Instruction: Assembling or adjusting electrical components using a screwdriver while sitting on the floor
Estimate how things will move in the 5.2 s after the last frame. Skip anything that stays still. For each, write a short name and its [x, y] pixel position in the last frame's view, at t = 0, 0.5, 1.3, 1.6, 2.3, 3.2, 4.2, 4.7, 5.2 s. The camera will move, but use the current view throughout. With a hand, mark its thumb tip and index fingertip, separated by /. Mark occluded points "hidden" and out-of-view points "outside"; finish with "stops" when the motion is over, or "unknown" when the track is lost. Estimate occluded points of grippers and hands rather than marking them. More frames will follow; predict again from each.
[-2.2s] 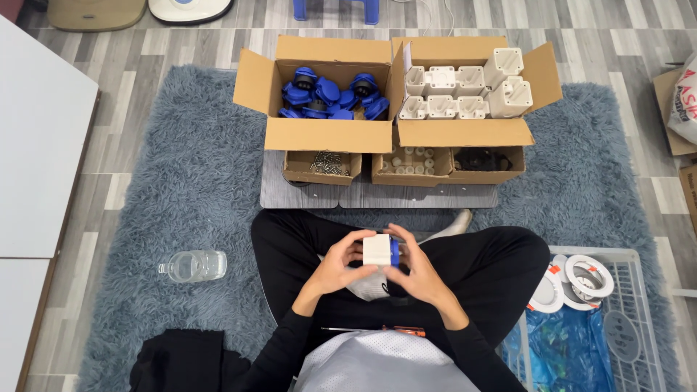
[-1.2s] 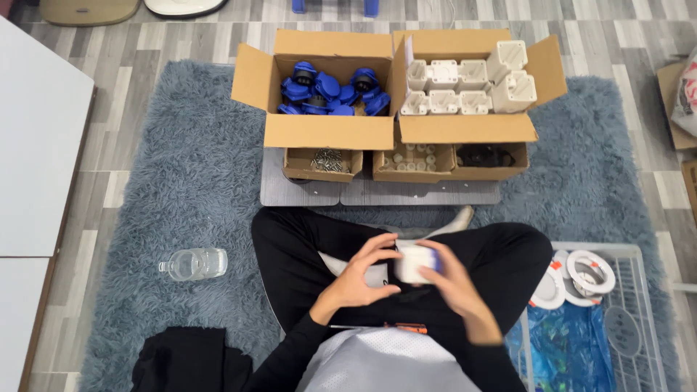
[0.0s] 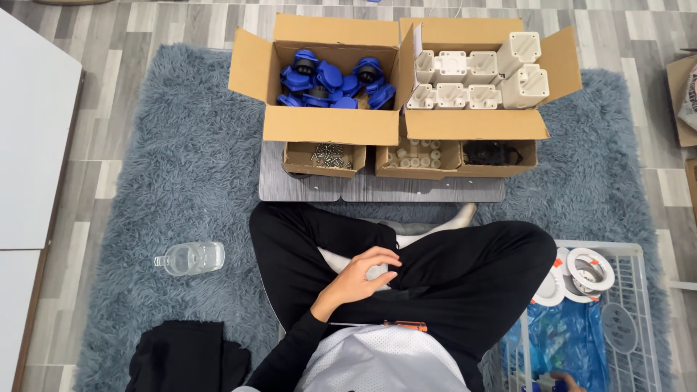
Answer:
blue capped socket insert: [381, 97] [381, 97] [381, 97] [381, 97] [372, 75] [376, 203] [381, 186] stops
black rubber gasket: hidden hidden hidden hidden hidden hidden hidden [490, 154] [458, 175]
left hand: [393, 274]/[401, 265] [393, 277]/[399, 268] [357, 97]/[349, 67] [368, 102]/[365, 67] [365, 97]/[361, 67] [390, 216]/[388, 189] [380, 198]/[387, 194] [378, 200]/[387, 193] [392, 202]/[388, 189]

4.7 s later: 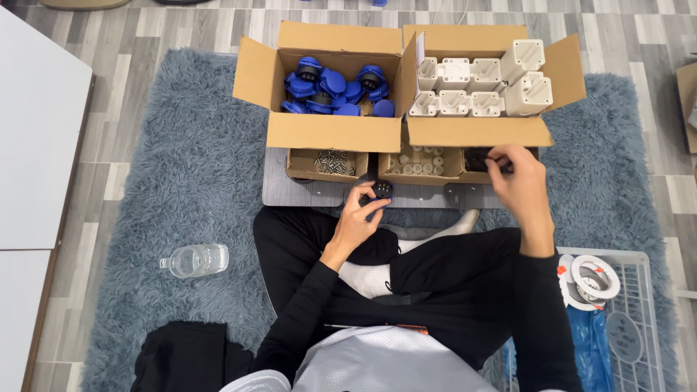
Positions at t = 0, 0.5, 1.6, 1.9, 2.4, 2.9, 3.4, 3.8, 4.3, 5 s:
black rubber gasket: [495, 163] [461, 186] [402, 216] [402, 217] [401, 211] [402, 214] [398, 212] [392, 208] [389, 199] [387, 199]
left hand: [380, 207]/[388, 201] [393, 211]/[389, 197] [396, 217]/[399, 215] [392, 218]/[395, 214] [388, 210]/[396, 205] [389, 216]/[394, 212] [386, 213]/[390, 214] [381, 210]/[385, 210] [377, 203]/[382, 202] [378, 204]/[380, 205]
right hand: [489, 163]/[490, 156] [466, 184]/[464, 180] [408, 217]/[405, 215] [413, 217]/[411, 214] [408, 217]/[408, 204] [411, 216]/[409, 212] [406, 217]/[405, 213] [402, 212]/[400, 210] [398, 204]/[396, 202] [396, 204]/[395, 204]

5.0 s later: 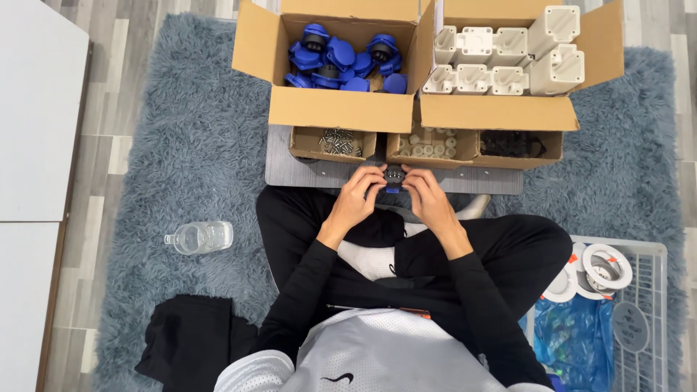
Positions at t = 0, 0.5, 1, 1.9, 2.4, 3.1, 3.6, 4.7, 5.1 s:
blue capped socket insert: [393, 179] [393, 177] [390, 176] [390, 178] [389, 184] [385, 210] [385, 214] [410, 240] [411, 239]
white square socket housing: [558, 69] [558, 69] [558, 69] [558, 69] [558, 69] [566, 59] [500, 193] [420, 235] [417, 238]
left hand: [384, 182]/[386, 182] [384, 188]/[384, 186] [397, 195]/[379, 159] [395, 198]/[379, 163] [393, 203]/[379, 171] [373, 210]/[375, 193] [392, 230]/[383, 195] [412, 249]/[412, 221] [413, 252]/[413, 219]
right hand: [403, 182]/[402, 181] [404, 186]/[402, 184] [405, 186]/[402, 184] [403, 190]/[401, 186] [403, 196]/[401, 193] [550, 80]/[564, 72] [513, 185]/[507, 169] [401, 246]/[414, 212] [400, 245]/[413, 211]

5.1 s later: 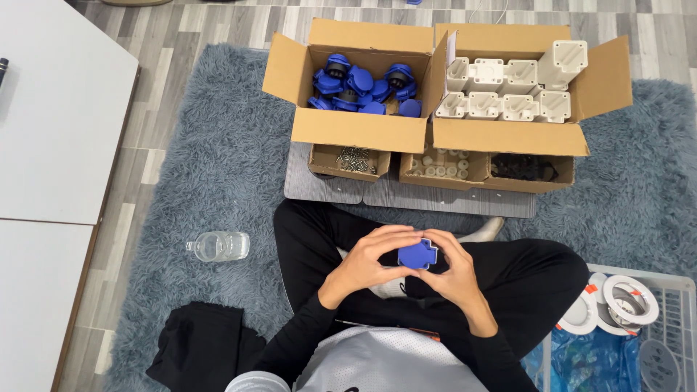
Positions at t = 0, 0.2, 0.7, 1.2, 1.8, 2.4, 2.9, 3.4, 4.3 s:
blue capped socket insert: [416, 255] [414, 254] [397, 255] [394, 251] [380, 247] stops
white square socket housing: [421, 255] [419, 252] [398, 242] [397, 240] [385, 233] [387, 236] [389, 237] [392, 237] [387, 233]
left hand: [420, 272]/[420, 240] [417, 271]/[418, 237] [410, 262]/[408, 230] [407, 260]/[400, 230] [390, 244]/[389, 223] [389, 247]/[391, 226] [389, 247]/[391, 227] [395, 244]/[395, 225] [394, 239]/[393, 221]
right hand: [409, 268]/[422, 235] [406, 265]/[419, 235] [394, 261]/[401, 237] [405, 262]/[403, 229] [411, 279]/[402, 253] unknown

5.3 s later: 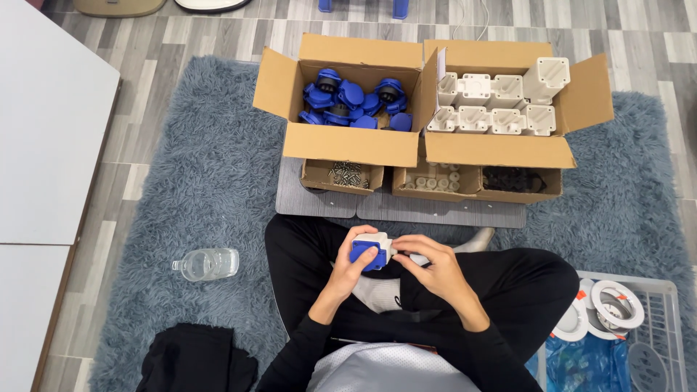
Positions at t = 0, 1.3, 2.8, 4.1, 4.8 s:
blue capped socket insert: [367, 255] [395, 269] [378, 237] [392, 217] [394, 212]
white square socket housing: [375, 243] [394, 253] [382, 227] [387, 222] [389, 219]
left hand: [380, 249]/[378, 232] [412, 275]/[398, 242] [388, 236]/[382, 217] [402, 231]/[387, 204] [406, 231]/[382, 203]
right hand: [396, 256]/[392, 246] [424, 249]/[406, 259] [412, 318]/[416, 323] [404, 323]/[404, 323] [407, 308]/[411, 310]

